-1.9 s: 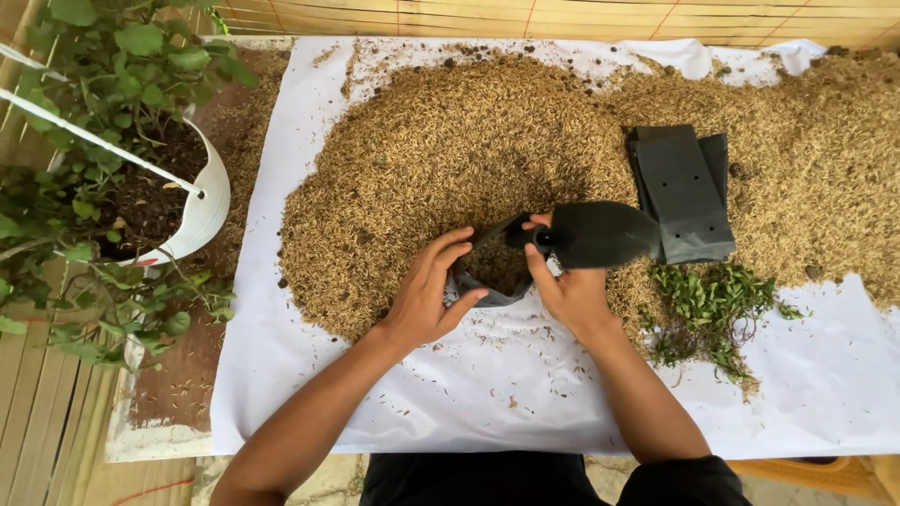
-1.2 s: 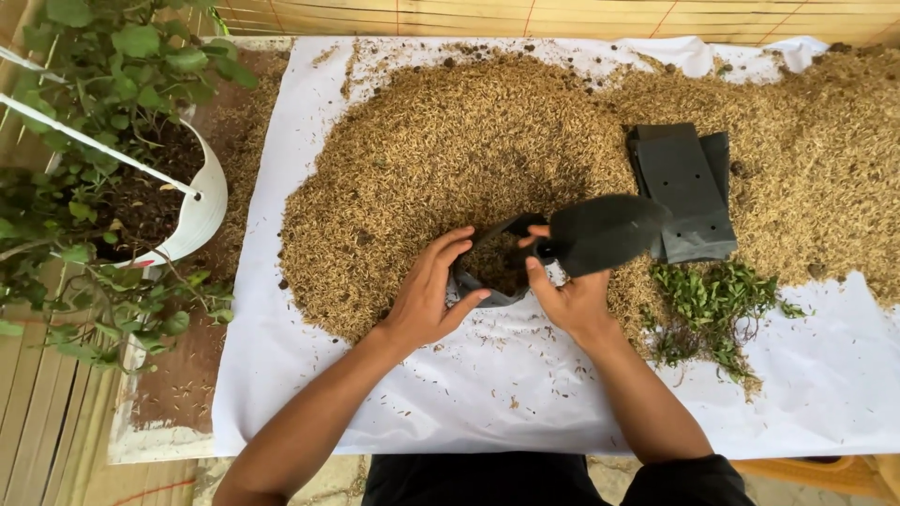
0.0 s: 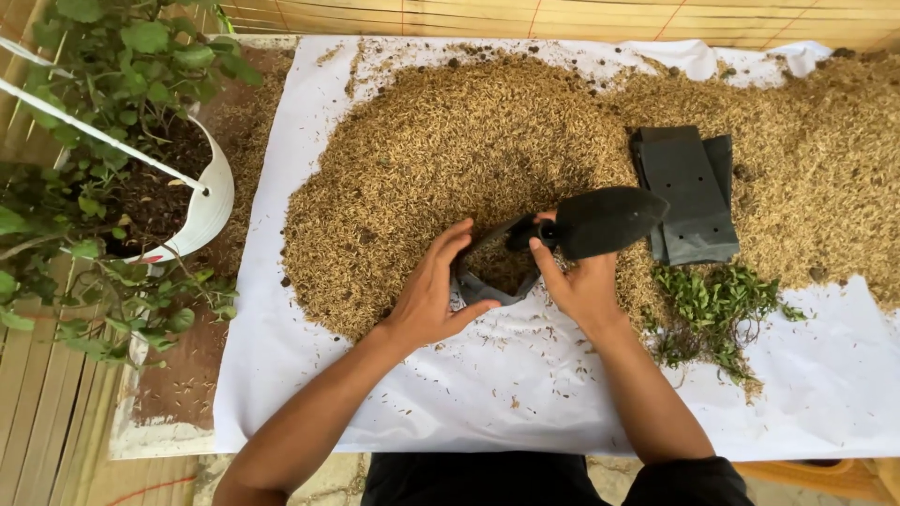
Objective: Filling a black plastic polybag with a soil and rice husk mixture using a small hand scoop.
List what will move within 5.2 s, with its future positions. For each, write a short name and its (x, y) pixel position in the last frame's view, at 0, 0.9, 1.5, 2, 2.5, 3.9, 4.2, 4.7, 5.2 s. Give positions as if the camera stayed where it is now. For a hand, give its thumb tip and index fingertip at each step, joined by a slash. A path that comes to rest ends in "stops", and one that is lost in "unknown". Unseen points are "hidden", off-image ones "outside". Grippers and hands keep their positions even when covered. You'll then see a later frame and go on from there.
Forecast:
black hand scoop: (582, 228) (562, 247) (574, 234) (570, 243) (558, 237) (588, 237) (562, 244) (565, 251) (566, 236)
left hand: (499, 300)/(474, 238) (492, 294)/(486, 254) (501, 307)/(473, 230) (500, 307)/(474, 231) (501, 307)/(473, 229) (503, 317)/(463, 229) (493, 317)/(466, 227) (493, 319)/(470, 232) (494, 320)/(470, 237)
right hand: (534, 236)/(537, 214) (518, 266)/(511, 240) (535, 256)/(527, 233) (518, 253)/(518, 228) (514, 247)/(517, 219) (542, 245)/(542, 217) (520, 254)/(517, 226) (515, 263)/(516, 230) (525, 249)/(526, 220)

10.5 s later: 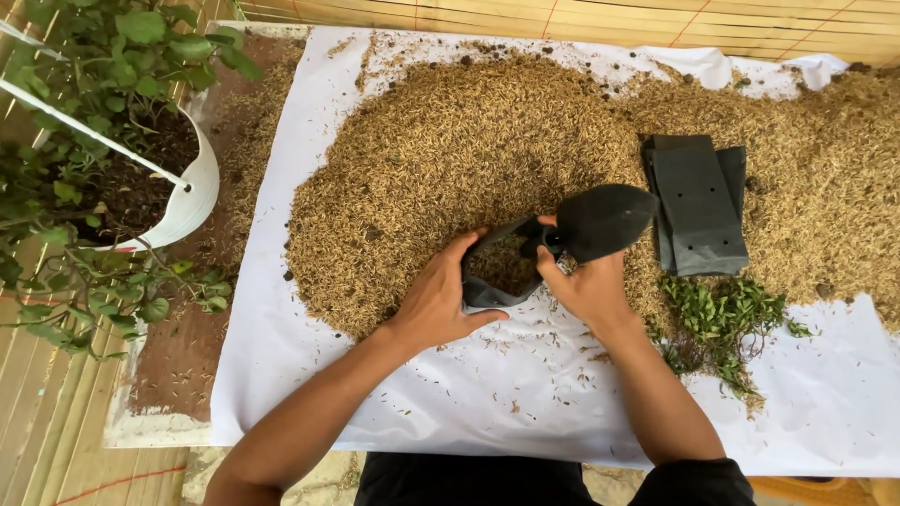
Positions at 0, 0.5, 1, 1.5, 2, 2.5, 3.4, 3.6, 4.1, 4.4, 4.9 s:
black hand scoop: (582, 228) (588, 245) (572, 258) (561, 269) (556, 253) (524, 238) (579, 221) (580, 223) (578, 236) (559, 248) (549, 258)
left hand: (505, 317)/(473, 236) (493, 292)/(496, 279) (488, 288)/(494, 284) (486, 289)/(491, 286) (509, 323)/(472, 233) (501, 316)/(463, 233) (507, 308)/(493, 256) (501, 300)/(500, 266) (493, 296)/(500, 292) stops
right hand: (540, 243)/(538, 214) (544, 269)/(535, 247) (531, 283)/(520, 259) (521, 294)/(511, 267) (514, 269)/(509, 234) (487, 261)/(484, 226) (532, 235)/(532, 211) (535, 234)/(534, 213) (533, 259)/(529, 239) (513, 279)/(515, 251) (509, 292)/(505, 264)

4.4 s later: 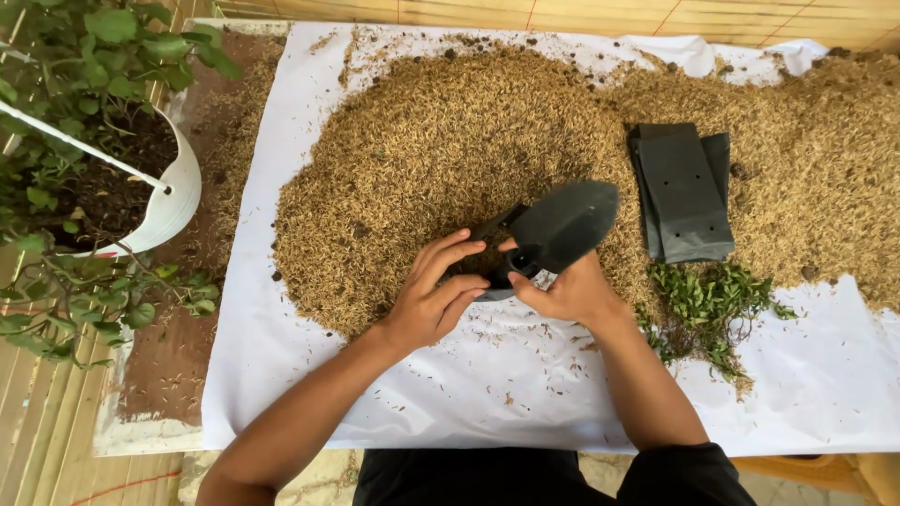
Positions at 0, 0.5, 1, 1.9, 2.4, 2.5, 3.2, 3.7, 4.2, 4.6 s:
black hand scoop: (546, 239) (535, 249) (543, 246) (557, 220) (545, 227) (548, 226) (568, 219) (544, 234) (541, 247) (564, 220)
left hand: (481, 287)/(485, 284) (479, 285)/(483, 283) (479, 288)/(484, 286) (500, 318)/(463, 231) (493, 314)/(460, 227) (493, 315)/(460, 229) (497, 303)/(465, 232) (445, 267)/(455, 227) (451, 260)/(464, 231) (462, 271)/(472, 272)
right hand: (501, 272)/(501, 243) (497, 285)/(491, 257) (513, 289)/(507, 255) (517, 244)/(512, 221) (504, 246)/(500, 219) (505, 239)/(503, 213) (520, 231)/(521, 201) (497, 251)/(496, 217) (496, 265)/(488, 237) (524, 238)/(518, 215)

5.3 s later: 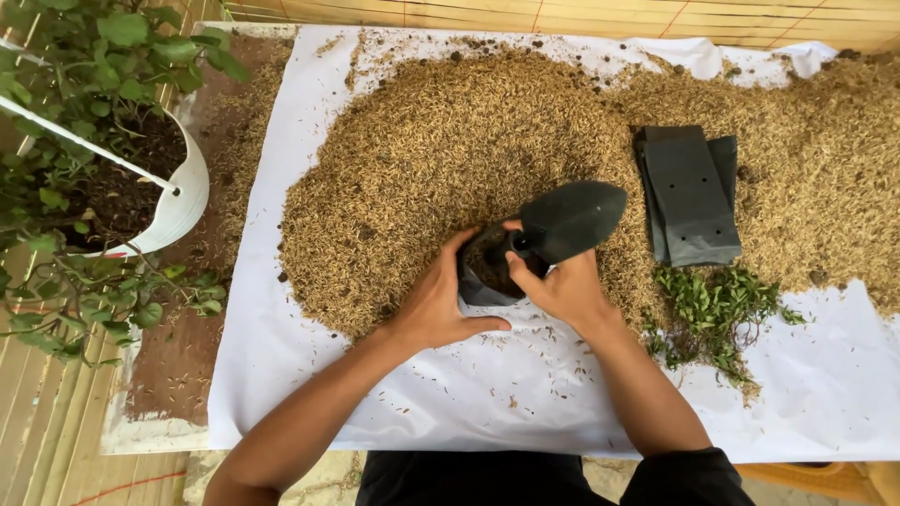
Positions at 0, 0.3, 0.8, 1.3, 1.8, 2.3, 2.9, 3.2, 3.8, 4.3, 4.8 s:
black hand scoop: (551, 229) (540, 234) (559, 221) (564, 219) (564, 239) (558, 247) (563, 238) (577, 228) (561, 241) (572, 230) (575, 228)
left hand: (508, 325)/(473, 234) (496, 315)/(468, 231) stops
right hand: (511, 249)/(507, 218) (503, 252)/(503, 213) (521, 238)/(523, 208) (527, 246)/(528, 210) (523, 263)/(518, 238) (517, 267)/(509, 248) (519, 250)/(515, 226) (534, 239)/(528, 215) (525, 262)/(519, 245) (530, 251)/(524, 229) (527, 237)/(524, 210)

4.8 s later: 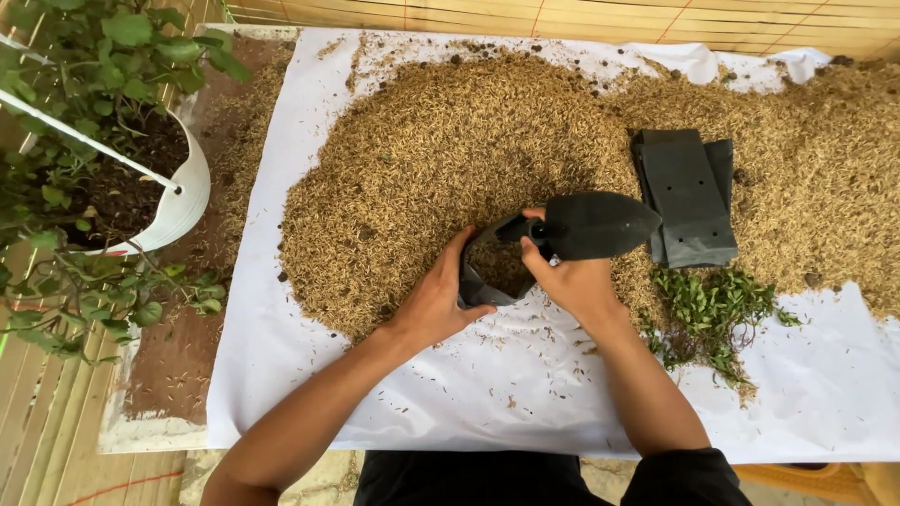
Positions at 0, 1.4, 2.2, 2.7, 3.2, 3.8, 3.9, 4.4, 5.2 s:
black hand scoop: (574, 228) (646, 229) (527, 273) (524, 227) (549, 194) (555, 186) (555, 192) (645, 167) (555, 219)
open black polybag: (499, 261) (503, 261) (542, 353) (542, 351) (503, 266) (498, 253) stops
left hand: (492, 313)/(470, 232) (491, 312)/(471, 233) (503, 382)/(530, 302) (502, 385)/(528, 297) (481, 316)/(472, 229) (485, 294)/(451, 210) (497, 299)/(471, 233) (499, 296)/(473, 218) (502, 301)/(463, 222)
right hand: (527, 237)/(524, 210) (572, 229)/(570, 213) (549, 289)/(534, 286) (543, 249)/(531, 227) (573, 213)/(570, 186) (598, 193)/(582, 179) (600, 190)/(582, 181) (600, 203)/(602, 177) (512, 238)/(517, 216)

